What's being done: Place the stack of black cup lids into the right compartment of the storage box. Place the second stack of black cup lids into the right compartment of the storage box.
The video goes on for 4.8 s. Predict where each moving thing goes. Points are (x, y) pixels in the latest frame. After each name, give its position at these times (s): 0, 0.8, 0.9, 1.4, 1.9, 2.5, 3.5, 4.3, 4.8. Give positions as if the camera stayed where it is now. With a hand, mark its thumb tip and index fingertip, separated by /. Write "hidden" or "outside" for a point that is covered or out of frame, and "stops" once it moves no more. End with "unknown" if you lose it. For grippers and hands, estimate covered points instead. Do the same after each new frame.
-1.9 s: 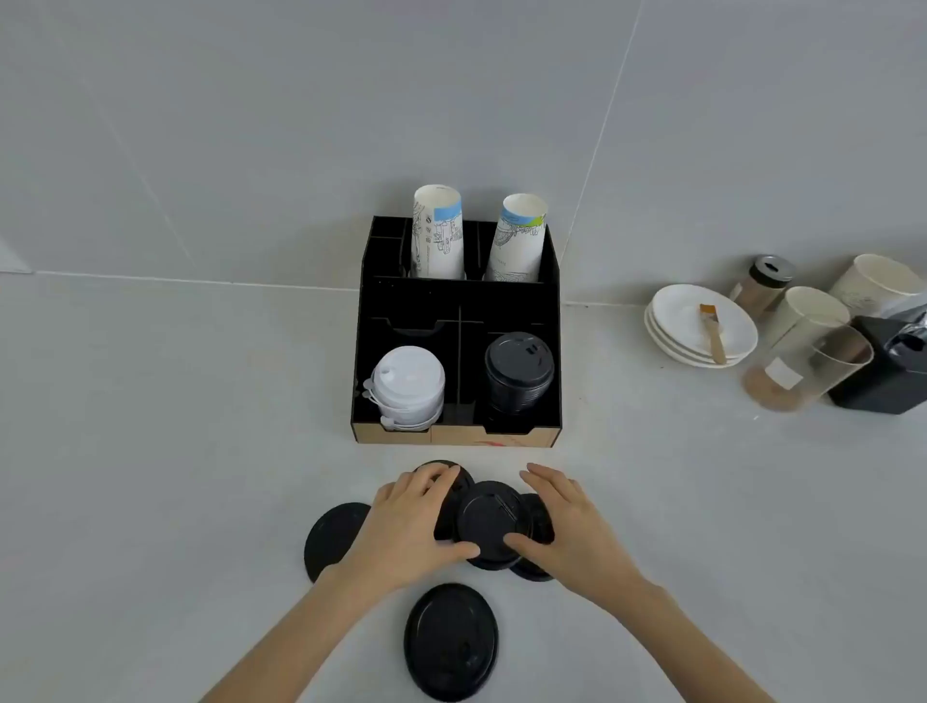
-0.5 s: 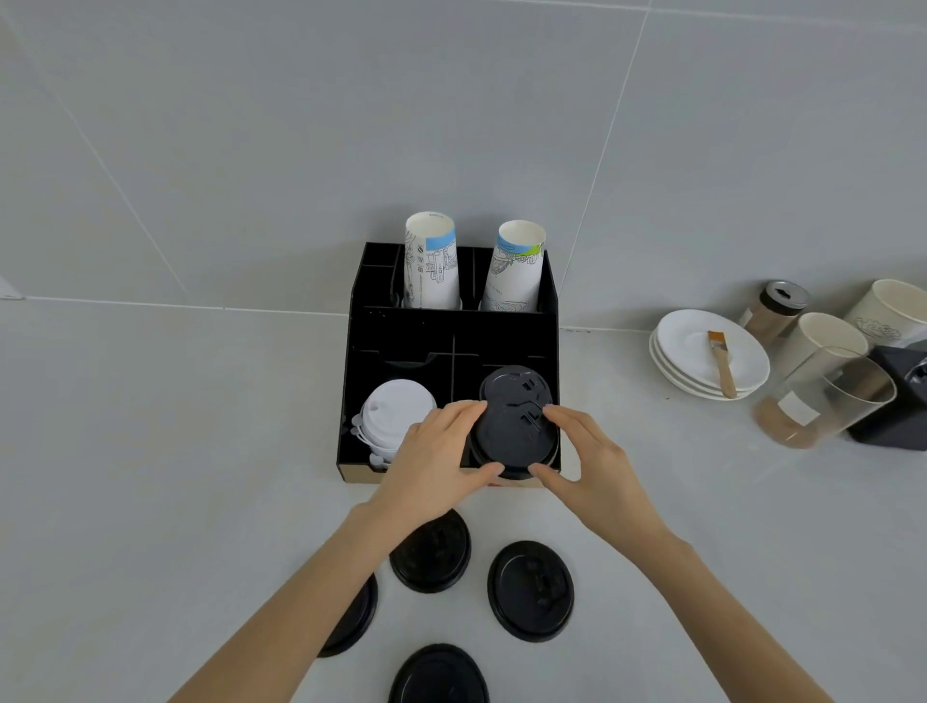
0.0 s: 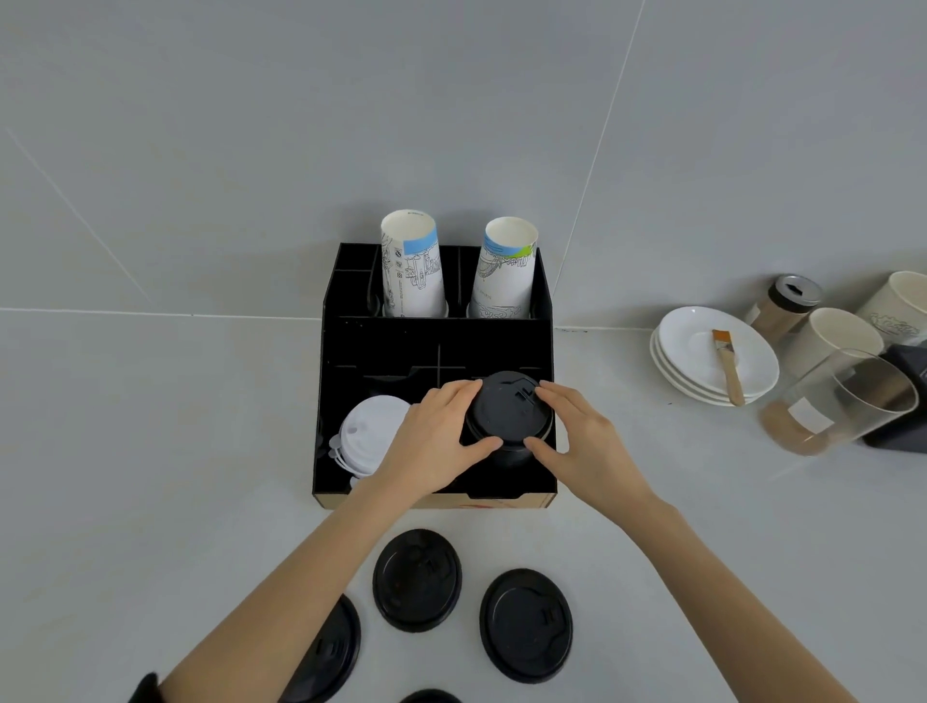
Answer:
stack of black cup lids: (417, 580) (417, 580) (417, 580) (417, 580) (416, 580) (448, 525) (508, 410) stops
left hand: (502, 433)/(482, 371) (463, 458)/(447, 399) (446, 480)/(434, 420) (402, 585)/(386, 510) (409, 607)/(394, 530) (445, 550)/(426, 465) (504, 431)/(480, 372) (495, 484)/(476, 421) (515, 620)/(502, 538)
right hand: (527, 433)/(533, 382) (495, 472)/(498, 412) (476, 497)/(478, 435) (441, 583)/(444, 513) (438, 601)/(440, 528) (480, 549)/(479, 478) (528, 436)/(534, 384) (550, 474)/(557, 419) (548, 638)/(554, 545)

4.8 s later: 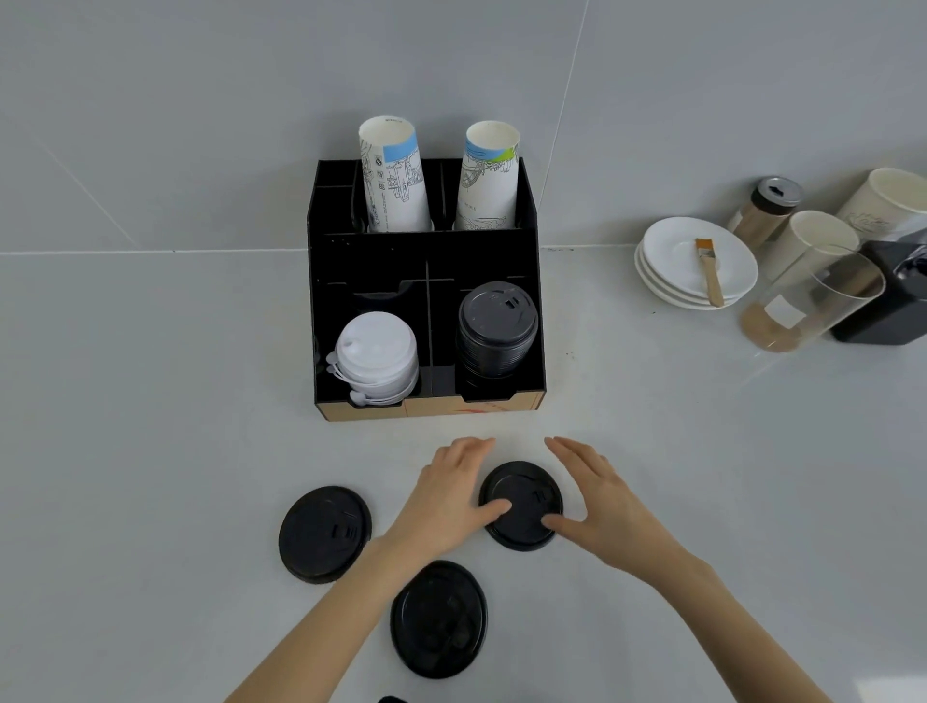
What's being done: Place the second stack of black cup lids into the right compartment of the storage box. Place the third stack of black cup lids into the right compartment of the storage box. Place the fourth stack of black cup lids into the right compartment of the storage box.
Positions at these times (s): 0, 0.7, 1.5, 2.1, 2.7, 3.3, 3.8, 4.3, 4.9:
stack of black cup lids: (521, 504) (514, 486) (503, 345) (498, 310) stops
stack of black cup lids: (439, 619) (439, 619) (439, 619) (439, 619) (439, 619) (439, 619) (439, 619) (443, 609) (449, 561)
left hand: (510, 498)/(495, 432) (506, 510)/(496, 439) (490, 366)/(475, 303) (489, 329)/(473, 281) (482, 340)/(466, 289) (445, 434)/(426, 373) (432, 571)/(414, 499) (434, 665)/(423, 555) (443, 606)/(421, 509)
right hand: (540, 510)/(544, 433) (529, 508)/(532, 442) (522, 369)/(525, 305) (518, 327)/(519, 282) (519, 331)/(523, 278) (494, 436)/(494, 372) (462, 598)/(460, 515) (454, 645)/(448, 558) (472, 592)/(460, 515)

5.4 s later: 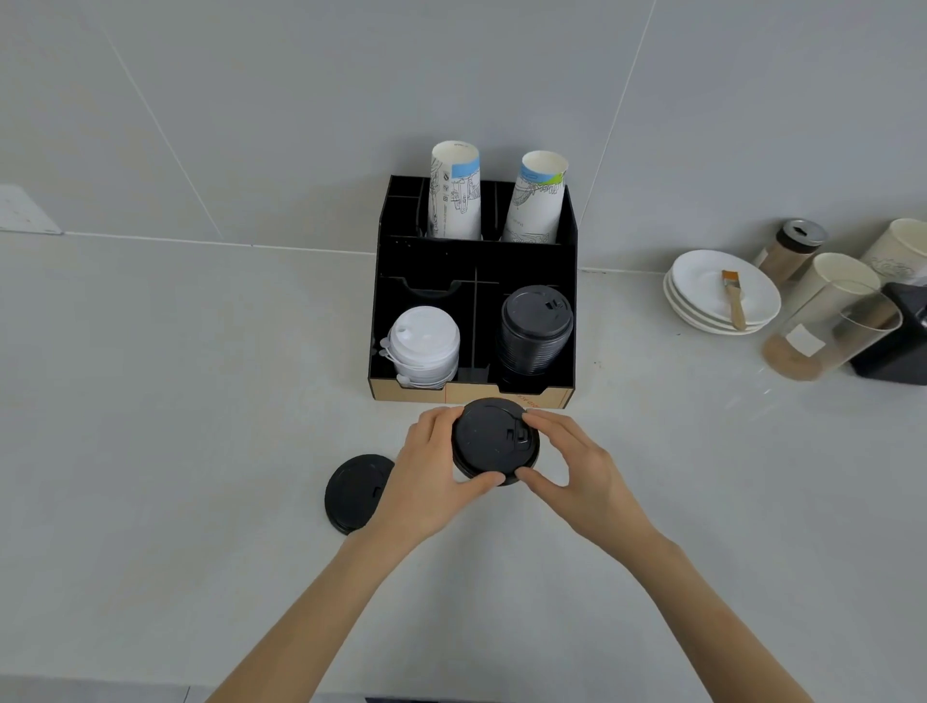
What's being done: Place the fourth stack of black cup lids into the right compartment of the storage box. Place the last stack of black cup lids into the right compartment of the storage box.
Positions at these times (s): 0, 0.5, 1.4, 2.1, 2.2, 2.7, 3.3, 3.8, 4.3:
stack of black cup lids: (495, 441) (524, 375) (538, 312) stops
stack of black cup lids: (361, 494) (361, 494) (361, 494) (361, 494) (361, 494) (361, 494) (361, 494) (372, 493) (380, 482)
left hand: (502, 465)/(471, 399) (519, 392)/(495, 335) (538, 329)/(506, 293) (529, 331)/(497, 295) (523, 331)/(491, 295) (452, 374)/(427, 333) (380, 465)/(349, 416) (379, 493)/(350, 442) (379, 502)/(359, 436)
right hand: (518, 464)/(520, 409) (553, 390)/(552, 338) (559, 322)/(558, 282) (555, 320)/(558, 275) (550, 321)/(552, 273) (481, 359)/(479, 313) (406, 477)/(400, 417) (384, 512)/(378, 444) (400, 493)/(391, 440)

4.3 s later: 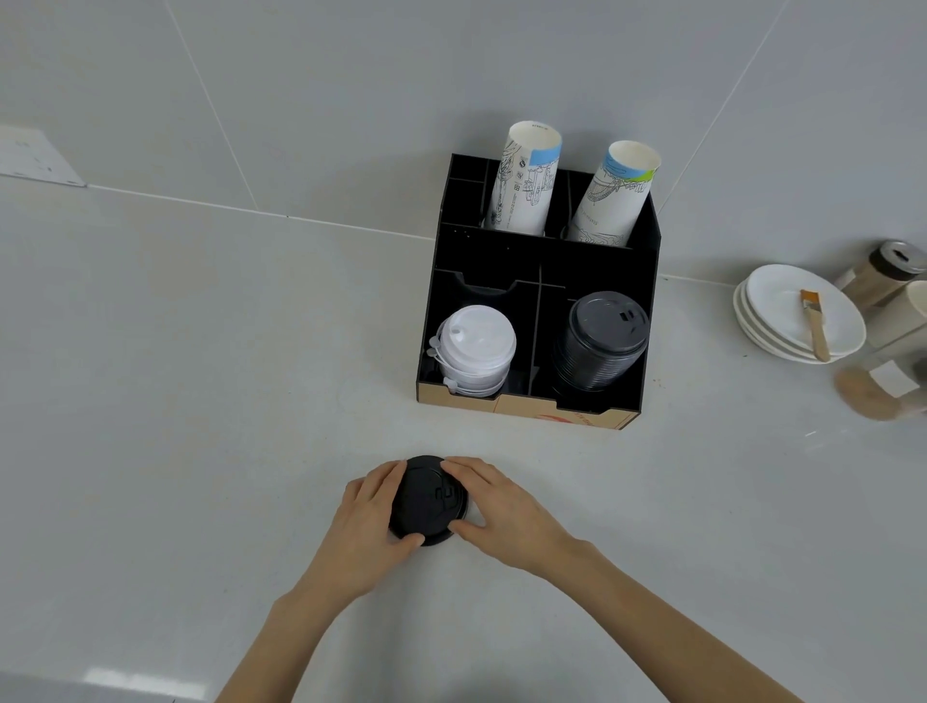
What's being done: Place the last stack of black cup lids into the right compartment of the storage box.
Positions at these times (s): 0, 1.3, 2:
stack of black cup lids: (427, 500) (616, 316) (622, 321)
left hand: (425, 521)/(405, 445) (605, 339)/(581, 283) (613, 346)/(588, 292)
right hand: (448, 513)/(439, 453) (631, 339)/(636, 285) (633, 348)/(639, 302)

